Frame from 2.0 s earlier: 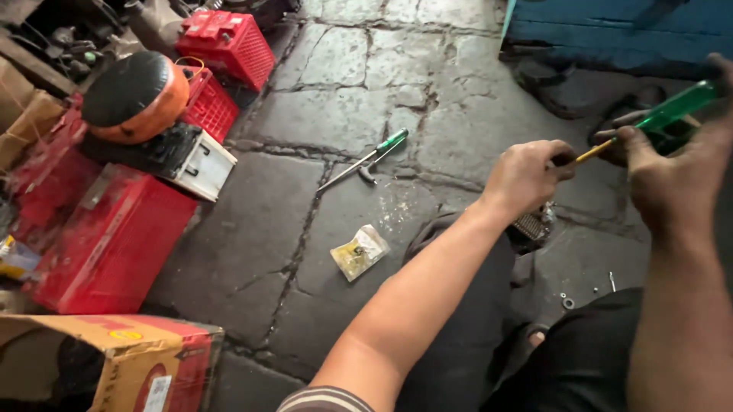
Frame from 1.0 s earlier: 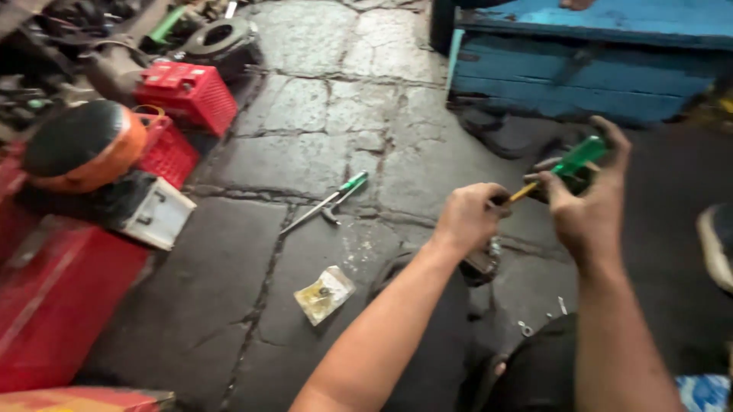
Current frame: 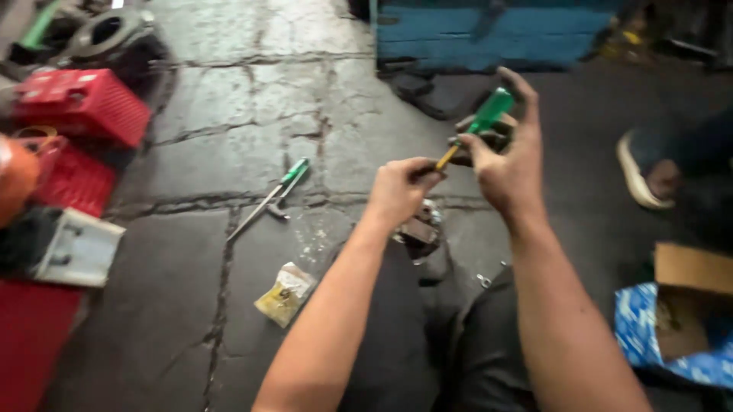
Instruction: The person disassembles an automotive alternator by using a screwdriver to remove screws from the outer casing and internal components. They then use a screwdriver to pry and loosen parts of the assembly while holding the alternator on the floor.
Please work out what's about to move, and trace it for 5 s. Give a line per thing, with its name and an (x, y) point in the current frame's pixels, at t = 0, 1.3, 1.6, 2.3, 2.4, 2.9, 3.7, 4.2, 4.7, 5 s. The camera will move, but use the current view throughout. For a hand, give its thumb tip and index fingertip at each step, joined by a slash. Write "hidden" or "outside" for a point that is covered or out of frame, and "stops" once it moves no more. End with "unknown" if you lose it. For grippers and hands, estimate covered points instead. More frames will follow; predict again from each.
green-handled screwdriver with yellow shaft: (464, 140) (482, 156) (483, 154) (495, 148) (492, 153) (485, 155) (489, 156) (487, 160) (490, 163) (484, 159)
left hand: (437, 176)/(436, 165) (456, 192)/(453, 175) (455, 191)/(454, 177) (459, 187)/(461, 166) (455, 191)/(458, 171) (464, 196)/(458, 174) (460, 196)/(458, 181) stops
right hand: (468, 137)/(503, 69) (509, 137)/(511, 95) (505, 131)/(513, 95) (498, 132)/(522, 102) (504, 126)/(531, 93) (488, 133)/(516, 85) (493, 140)/(515, 85) (484, 134)/(515, 84) (487, 145)/(515, 91) (488, 142)/(508, 96)

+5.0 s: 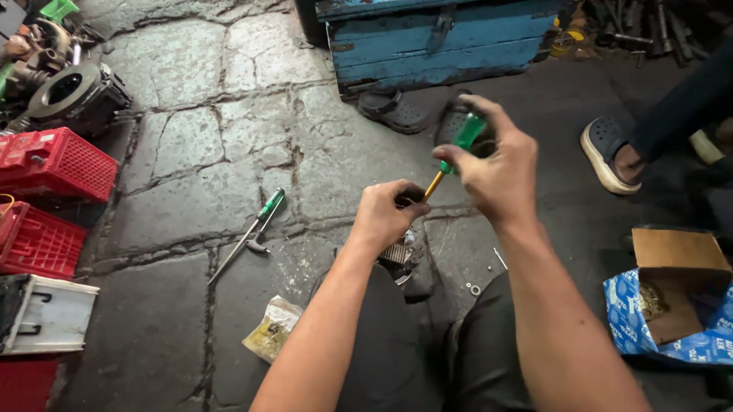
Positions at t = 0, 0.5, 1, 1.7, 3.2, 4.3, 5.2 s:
green-handled screwdriver with yellow shaft: (444, 169) (442, 170) (442, 169) (447, 170) (457, 177) (446, 182) (448, 181)
left hand: (427, 209)/(422, 194) (427, 208)/(420, 193) (425, 207)/(420, 192) (426, 209)/(421, 193) (431, 221)/(430, 206) (430, 222)/(424, 205) (428, 218)/(424, 202)
right hand: (444, 153)/(455, 108) (448, 146)/(452, 98) (452, 146)/(456, 96) (440, 149)/(459, 100) (466, 160)/(471, 103) (443, 166)/(452, 106) (447, 161)/(456, 116)

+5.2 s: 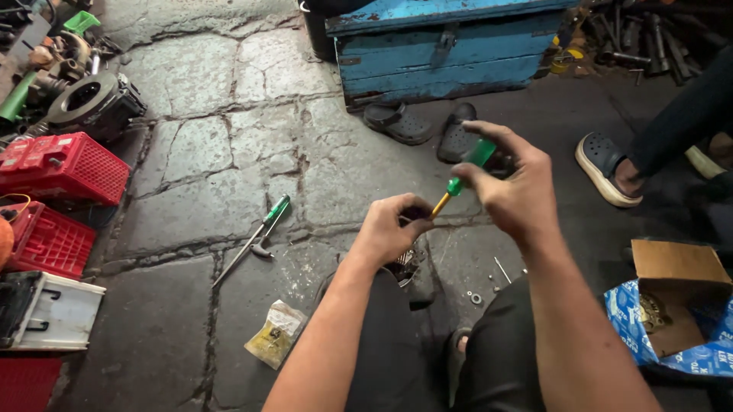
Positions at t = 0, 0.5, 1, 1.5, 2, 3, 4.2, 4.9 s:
green-handled screwdriver with yellow shaft: (452, 189) (448, 190) (450, 190) (445, 189) (447, 190) (448, 196) (423, 189) (408, 193)
left hand: (433, 225)/(429, 210) (437, 227)/(431, 205) (436, 222)/(436, 208) (435, 223)/(435, 202) (435, 222)/(436, 208) (435, 225)/(433, 212) (411, 217)/(416, 201) (398, 225)/(400, 205)
right hand: (452, 169)/(461, 127) (447, 176)/(466, 135) (450, 172)/(461, 125) (450, 175)/(458, 127) (451, 173)/(456, 125) (449, 180)/(449, 132) (426, 182)/(444, 115) (412, 182)/(416, 127)

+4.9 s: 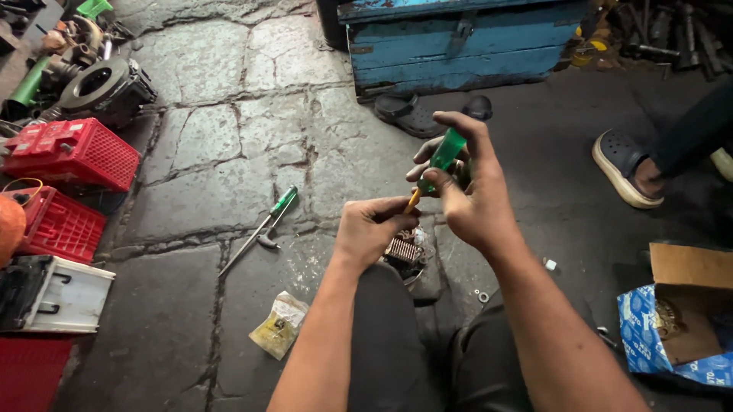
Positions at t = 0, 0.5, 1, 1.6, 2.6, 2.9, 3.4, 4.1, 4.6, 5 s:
green-handled screwdriver with yellow shaft: (424, 187) (427, 189) (426, 189) (413, 191) (405, 184) (410, 181) (417, 176) (410, 186) (419, 183) (417, 183)
left hand: (410, 219)/(414, 199) (419, 223)/(411, 202) (416, 219)/(412, 200) (405, 224)/(404, 210) (394, 217)/(401, 205) (400, 212)/(409, 204) (383, 250)/(391, 205) (386, 253)/(392, 211) stops
right hand: (429, 176)/(436, 119) (431, 175)/(436, 125) (421, 174)/(438, 120) (419, 171)/(428, 122) (399, 166)/(404, 123) (404, 162)/(407, 113) (410, 157)/(428, 113) (405, 172)/(405, 125) (410, 166)/(413, 124) (417, 170)/(422, 123)

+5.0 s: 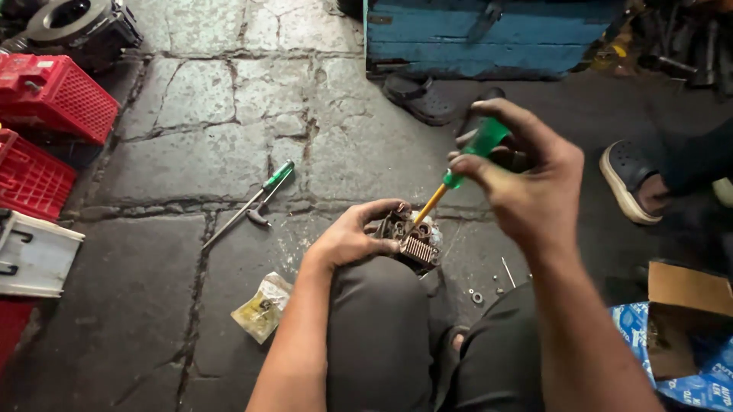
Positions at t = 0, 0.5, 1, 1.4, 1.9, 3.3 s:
green-handled screwdriver with yellow shaft: (450, 181) (454, 183) (453, 189) (455, 183) (455, 191) (473, 190)
left hand: (397, 250)/(406, 207) (400, 250)/(405, 206) (400, 249)/(407, 204) (400, 253)/(409, 206) (400, 263)/(406, 223) (409, 232)/(390, 186)
right hand: (453, 167)/(467, 114) (456, 157)/(473, 120) (456, 165)/(467, 125) (459, 163)/(467, 108) (463, 178)/(477, 130) (461, 172)/(497, 109)

